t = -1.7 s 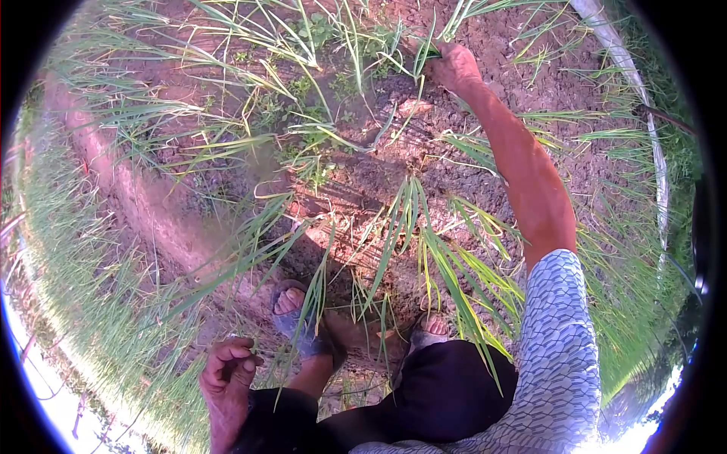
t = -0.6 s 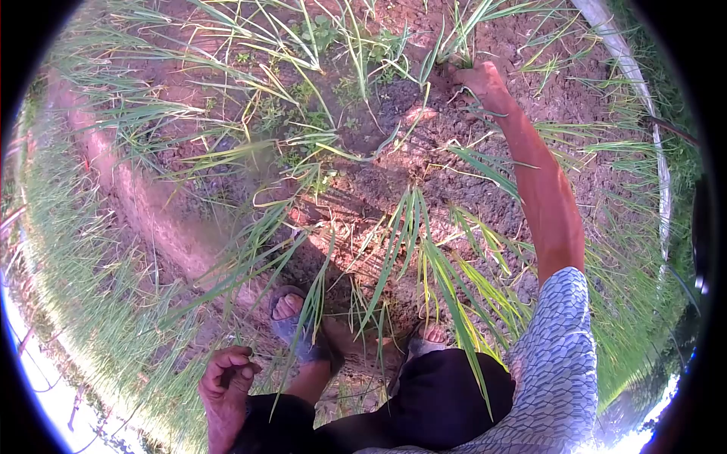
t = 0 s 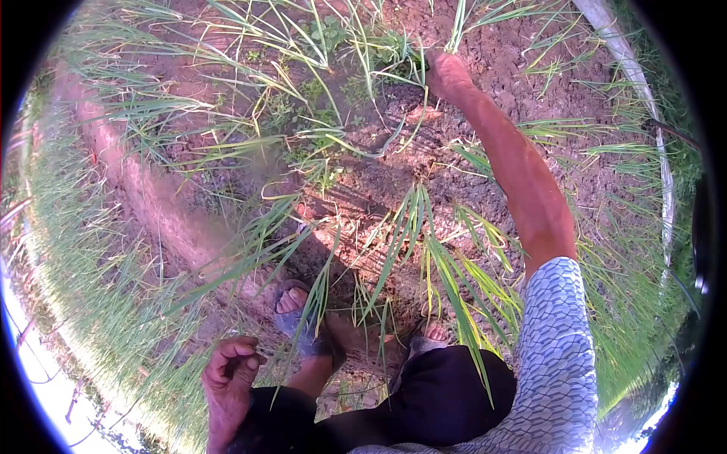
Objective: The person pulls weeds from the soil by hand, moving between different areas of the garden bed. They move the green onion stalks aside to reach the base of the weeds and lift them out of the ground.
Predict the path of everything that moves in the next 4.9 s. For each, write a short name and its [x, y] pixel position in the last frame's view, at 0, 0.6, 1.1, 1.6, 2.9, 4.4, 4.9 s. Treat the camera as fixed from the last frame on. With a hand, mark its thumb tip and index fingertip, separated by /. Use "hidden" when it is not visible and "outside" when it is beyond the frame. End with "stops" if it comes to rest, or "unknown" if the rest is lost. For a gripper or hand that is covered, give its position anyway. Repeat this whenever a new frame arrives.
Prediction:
bunch of leafy green weeds: [419, 59] [434, 51] [394, 60] [410, 62] [413, 42] [374, 43] [360, 46]
right hand: [421, 74]/[422, 59] [415, 60]/[418, 56] [392, 75]/[403, 66] [412, 76]/[420, 68] [410, 51]/[412, 42] [395, 49]/[383, 34] [380, 49]/[379, 45]

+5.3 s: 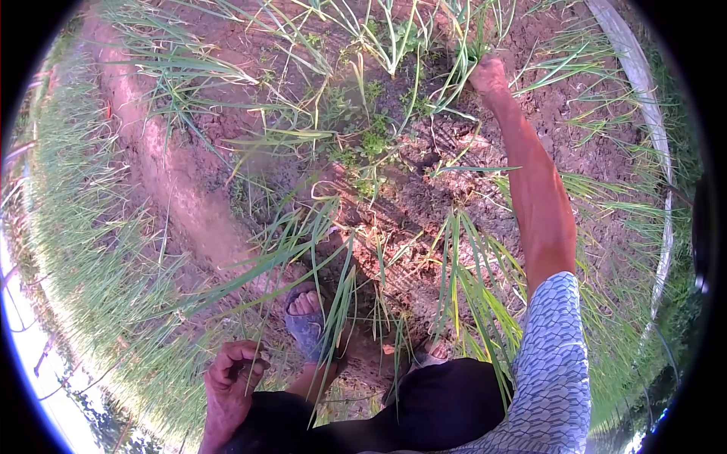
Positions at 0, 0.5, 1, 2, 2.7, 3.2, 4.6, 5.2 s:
bunch of leafy green weeds: [473, 53] [455, 44] [437, 66] [435, 59] hidden hidden hidden hidden
left hand: [262, 365]/[256, 358] [266, 367]/[261, 358] [270, 367]/[264, 358] [267, 371]/[261, 361] [314, 398]/[312, 387] [312, 392]/[308, 380] [285, 380]/[278, 368] [287, 380]/[281, 368]
right hand: [462, 63]/[462, 62] [445, 60]/[450, 54] [449, 70]/[447, 58] [444, 70]/[444, 62] unknown

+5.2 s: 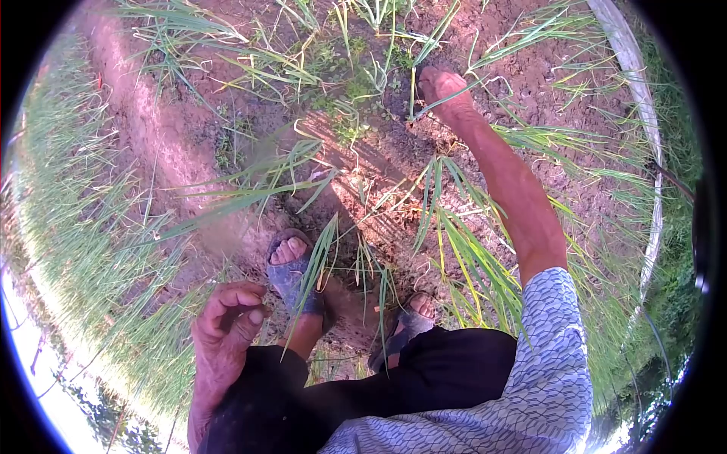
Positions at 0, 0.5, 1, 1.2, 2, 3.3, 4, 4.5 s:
bunch of small green weeds: hidden [402, 53] [394, 44] [425, 37] [438, 15] [433, 39] [401, 45] [417, 33]
right hand: [427, 82]/[429, 79] [408, 61]/[405, 48] [401, 47]/[402, 45] [422, 46]/[420, 42] [419, 26]/[422, 24] [430, 51]/[426, 41] [405, 58]/[407, 46] [412, 44]/[418, 45]

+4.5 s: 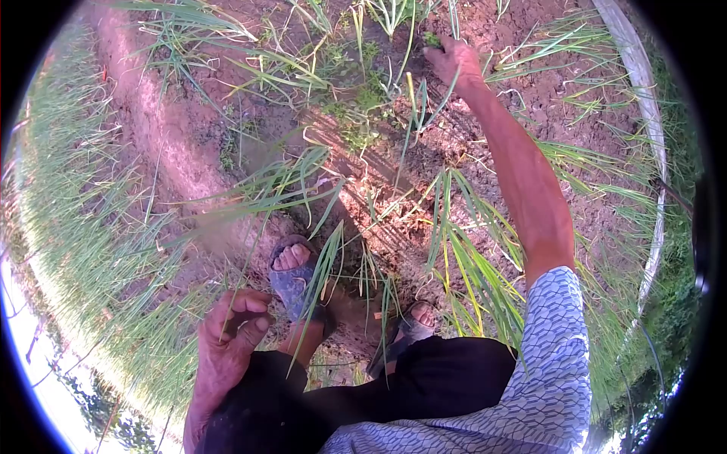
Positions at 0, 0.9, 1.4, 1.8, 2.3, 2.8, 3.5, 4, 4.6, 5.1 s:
bunch of small green weeds: [432, 41] [443, 45] [448, 48] [405, 98] [393, 120] [392, 87] [390, 55] [395, 49] [361, 81] [353, 74]
right hand: [426, 51]/[433, 52] [432, 54]/[429, 45] [431, 66]/[432, 60] [416, 99]/[406, 86] [410, 121]/[402, 109] [403, 86]/[388, 70] [385, 65]/[378, 50] [384, 63]/[380, 46] [375, 80]/[361, 67] [373, 78]/[357, 63]

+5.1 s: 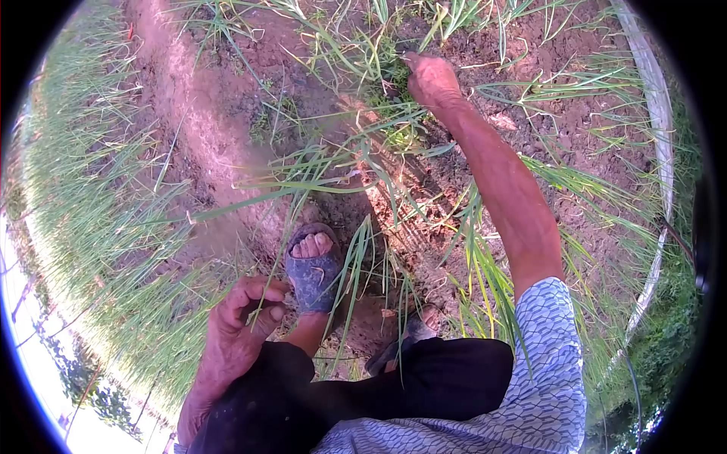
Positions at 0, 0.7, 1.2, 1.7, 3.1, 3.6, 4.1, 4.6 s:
bunch of small green weeds: [400, 70] [383, 70] [432, 66] [411, 98] [411, 85] [449, 57] [429, 116] [415, 125]
left hand: [282, 314]/[279, 299] [282, 313]/[281, 299] [287, 313]/[284, 300] [292, 314]/[291, 301] [294, 314]/[291, 299] [289, 314]/[285, 299] [300, 316]/[301, 299] [304, 315]/[305, 299]
right hand: [419, 79]/[405, 60] [393, 74]/[383, 56] [424, 82]/[418, 63] [427, 96]/[413, 85] [424, 88]/[420, 74] [454, 71]/[450, 56] [429, 127]/[434, 106] [434, 143]/[424, 129]

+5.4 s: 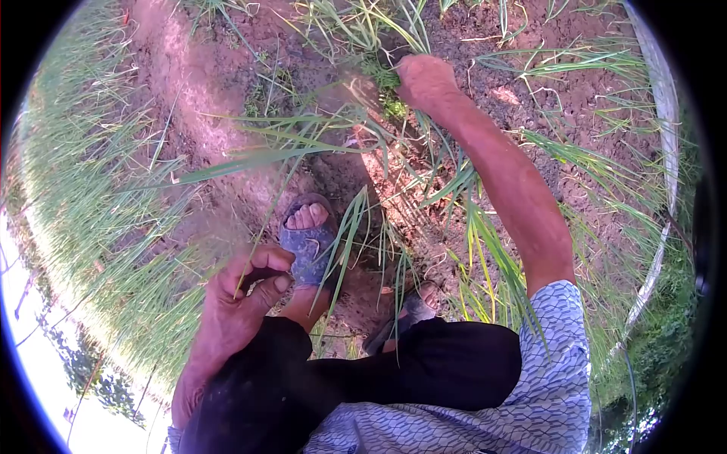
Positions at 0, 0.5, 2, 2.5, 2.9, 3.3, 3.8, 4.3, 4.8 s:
bunch of small green weeds: [390, 79] [386, 71] [393, 60] [400, 55] [375, 50] [404, 52] [352, 88] [419, 51] [387, 46]
right hand: [399, 88]/[407, 74] [395, 83]/[402, 65] [394, 70]/[403, 59] [385, 64]/[403, 58] [369, 60]/[383, 58] [384, 61]/[391, 48] [359, 90]/[347, 77] [392, 49]/[393, 51] [377, 58]/[389, 42]

